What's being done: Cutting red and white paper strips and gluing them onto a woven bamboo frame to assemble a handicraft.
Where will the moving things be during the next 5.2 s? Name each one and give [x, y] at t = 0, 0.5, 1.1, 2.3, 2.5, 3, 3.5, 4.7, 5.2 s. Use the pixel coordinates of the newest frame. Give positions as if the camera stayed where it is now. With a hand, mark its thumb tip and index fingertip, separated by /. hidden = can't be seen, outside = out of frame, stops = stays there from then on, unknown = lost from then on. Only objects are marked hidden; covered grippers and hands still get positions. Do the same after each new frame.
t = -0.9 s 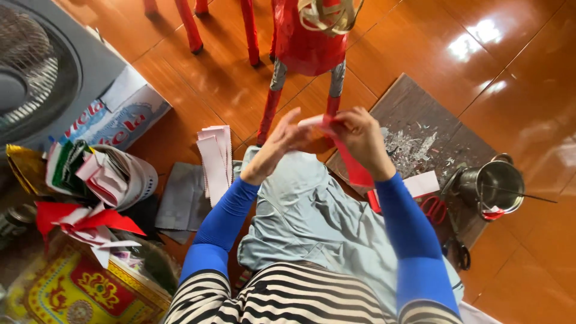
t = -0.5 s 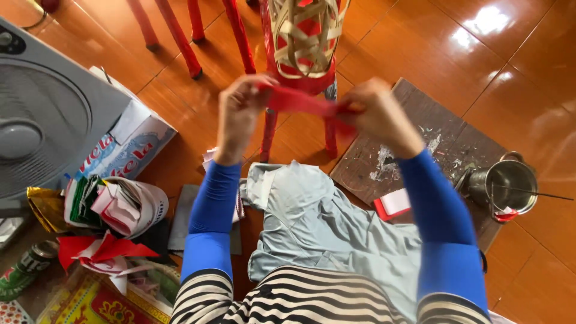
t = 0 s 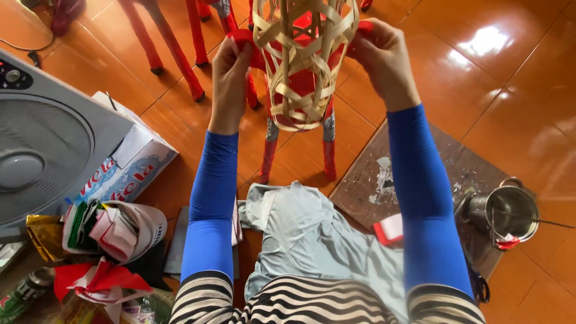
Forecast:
red paper strip: [301, 50] [295, 61] [299, 72] hidden hidden hidden hidden hidden hidden
white-backed paper strip with serrated edge: [393, 226] [393, 226] [393, 226] [393, 226] [393, 226] [393, 226] [490, 179] [388, 177] [363, 179]
thin glue brush: hidden hidden hidden hidden hidden [446, 192] [446, 192] [374, 202] [354, 213]
left hand: [250, 45]/[249, 51] [266, 53]/[257, 30] [257, 39]/[253, 24] [255, 44]/[260, 34] [260, 48]/[262, 37] [319, 186]/[319, 184] [368, 211]/[363, 196] [336, 211]/[341, 210] [334, 218]/[340, 218]
right hand: [354, 37]/[348, 29] [325, 45]/[325, 21] [330, 47]/[338, 33] [327, 53]/[330, 41] [325, 44]/[328, 39] [347, 214]/[346, 218] [395, 222]/[395, 214] [385, 224]/[384, 215] [359, 243]/[360, 226]

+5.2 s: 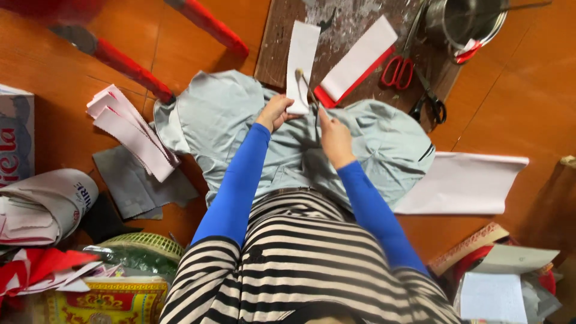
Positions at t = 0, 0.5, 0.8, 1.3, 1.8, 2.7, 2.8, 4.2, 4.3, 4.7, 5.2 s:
red paper strip: hidden hidden hidden hidden hidden hidden hidden hidden hidden [202, 76] [238, 132]
white-backed paper strip with serrated edge: [301, 67] [310, 67] [310, 58] [311, 62] [315, 60] [293, 80] [288, 71] outside hidden [238, 149] [268, 169]
woven bamboo horse frame with red paper: [49, 14] [49, 14] [49, 14] [49, 14] [49, 14] [49, 14] [49, 14] outside outside [230, 69] [260, 127]
thin glue brush: [311, 93] [329, 133] [328, 83] [329, 61] [427, 9] hidden hidden hidden hidden hidden hidden
left hand: [294, 99]/[301, 96] [297, 92]/[309, 93] [295, 91]/[307, 92] [291, 92]/[301, 93] [296, 88]/[303, 86] [271, 96]/[279, 75] [266, 94]/[274, 76] [117, 13]/outside [154, 49]/[155, 11] [239, 166]/[236, 127] [247, 183]/[256, 167]
right hand: [327, 123]/[323, 104] [338, 157]/[338, 148] [339, 113]/[340, 93] [333, 96]/[331, 75] [394, 32]/[402, 19] [326, 17]/[307, 28] [318, 13]/[297, 23] unknown

